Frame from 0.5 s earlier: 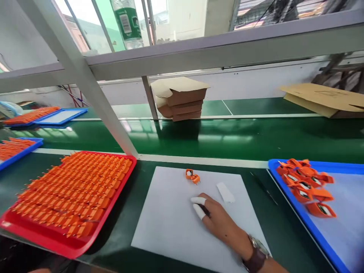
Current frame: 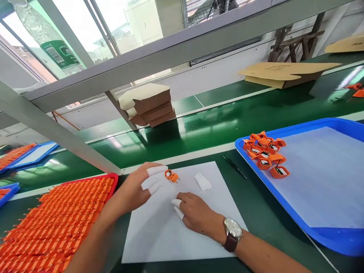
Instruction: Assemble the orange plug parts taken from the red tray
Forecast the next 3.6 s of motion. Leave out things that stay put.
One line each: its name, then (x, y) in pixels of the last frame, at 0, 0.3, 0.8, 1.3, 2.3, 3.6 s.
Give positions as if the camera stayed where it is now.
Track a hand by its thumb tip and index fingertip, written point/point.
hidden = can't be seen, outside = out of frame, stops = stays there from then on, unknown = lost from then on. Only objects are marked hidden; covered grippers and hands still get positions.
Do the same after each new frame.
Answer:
orange plug: (172, 177) (171, 177) (172, 197) (170, 200) (173, 198) (177, 199)
left hand: (154, 184)/(158, 172) (163, 182)/(175, 168) (176, 206)/(172, 193) (169, 203)/(173, 195) (168, 199)/(171, 191) (171, 202)/(174, 194)
right hand: (185, 211)/(177, 211) (185, 198)/(181, 199) (179, 187)/(178, 195) (175, 205)/(171, 201) (175, 200)/(172, 194) (179, 201)/(173, 196)

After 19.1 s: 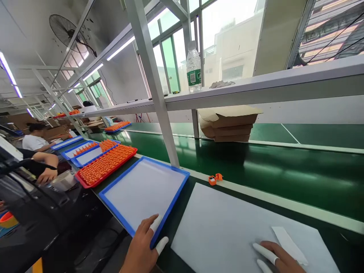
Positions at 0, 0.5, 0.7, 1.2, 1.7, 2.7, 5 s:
orange plug: (215, 179) (215, 179) (215, 179) (215, 179) (223, 179) (236, 202) hidden
orange plug: hidden hidden hidden (338, 184) (338, 184) (287, 166) hidden
empty blue tray with white liner: (145, 193) (143, 190) (143, 189) (160, 183) stops
left hand: (162, 237)/(164, 224) (143, 237)/(146, 241) (146, 239)/(147, 241) (190, 212)/(189, 196) (224, 187)/(221, 187) (225, 206)/(227, 203) unknown

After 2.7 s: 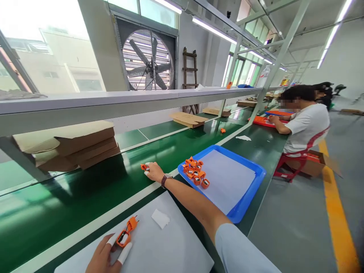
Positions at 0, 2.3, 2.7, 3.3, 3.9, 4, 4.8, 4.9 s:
orange plug: (127, 232) hidden (132, 253) (131, 263) (134, 256) (134, 257) (139, 262) (139, 261)

